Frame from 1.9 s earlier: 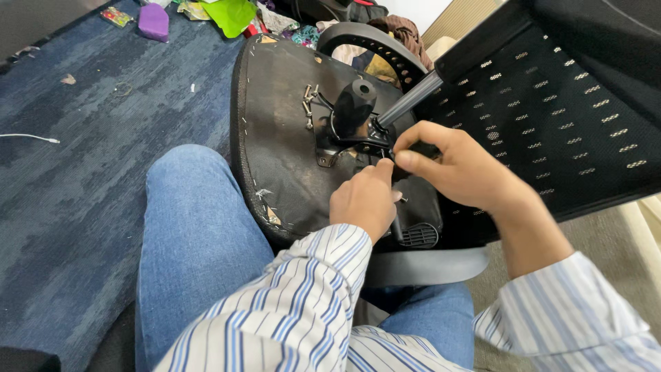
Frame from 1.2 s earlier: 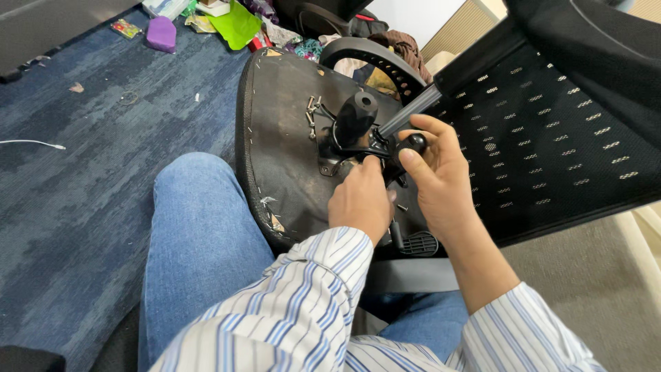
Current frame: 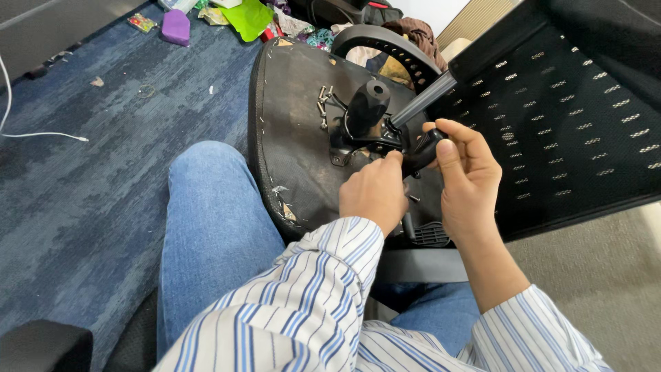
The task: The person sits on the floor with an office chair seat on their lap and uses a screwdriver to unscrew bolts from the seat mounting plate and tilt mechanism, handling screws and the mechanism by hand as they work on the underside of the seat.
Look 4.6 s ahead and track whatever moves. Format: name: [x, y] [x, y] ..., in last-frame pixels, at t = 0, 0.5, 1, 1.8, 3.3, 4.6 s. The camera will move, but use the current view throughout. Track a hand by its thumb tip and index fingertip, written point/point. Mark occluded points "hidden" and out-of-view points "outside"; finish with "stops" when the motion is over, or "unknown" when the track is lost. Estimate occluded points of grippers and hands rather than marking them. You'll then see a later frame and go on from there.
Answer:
black-handled screwdriver: [415, 160] [421, 163] [428, 173] [428, 181] [427, 176] [425, 173]
left hand: [403, 189]/[396, 169] [409, 190]/[401, 168] [414, 200]/[407, 176] [412, 199]/[408, 181] stops
right hand: [442, 145]/[442, 128] [447, 145]/[443, 132] [437, 146]/[434, 138] [439, 179]/[436, 171] [428, 153]/[437, 170] [424, 155]/[433, 167]

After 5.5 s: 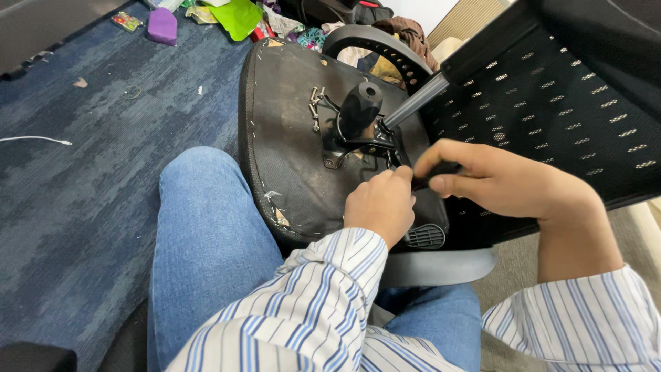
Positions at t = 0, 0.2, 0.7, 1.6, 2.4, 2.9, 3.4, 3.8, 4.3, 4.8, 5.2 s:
black-handled screwdriver: [419, 181] [424, 177] [425, 180] [412, 184] [397, 179] [401, 186] [406, 189] [406, 203] [405, 196] stops
left hand: [413, 199]/[402, 187] [412, 200]/[404, 185] [410, 201]/[408, 182] [395, 209]/[389, 195] [345, 226]/[353, 212] [345, 223]/[354, 212] [343, 225]/[354, 216] [343, 224]/[353, 220] stops
right hand: [428, 179]/[416, 170] [429, 151]/[438, 174] [433, 159]/[434, 174] [420, 167]/[421, 169] [428, 160]/[425, 132] [448, 164]/[442, 147] [442, 168]/[437, 145] [427, 206]/[420, 189] [419, 185]/[421, 169] [420, 199]/[416, 181] [428, 186]/[425, 177]

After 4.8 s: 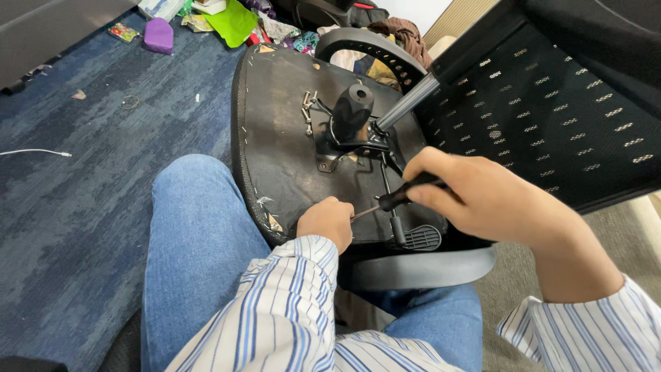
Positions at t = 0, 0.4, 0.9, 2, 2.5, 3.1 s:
right hand: [413, 195]/[409, 178] [421, 183]/[419, 174] [415, 184]/[414, 178] [435, 177]/[433, 160] [438, 175]/[434, 154] [420, 191]/[415, 174]

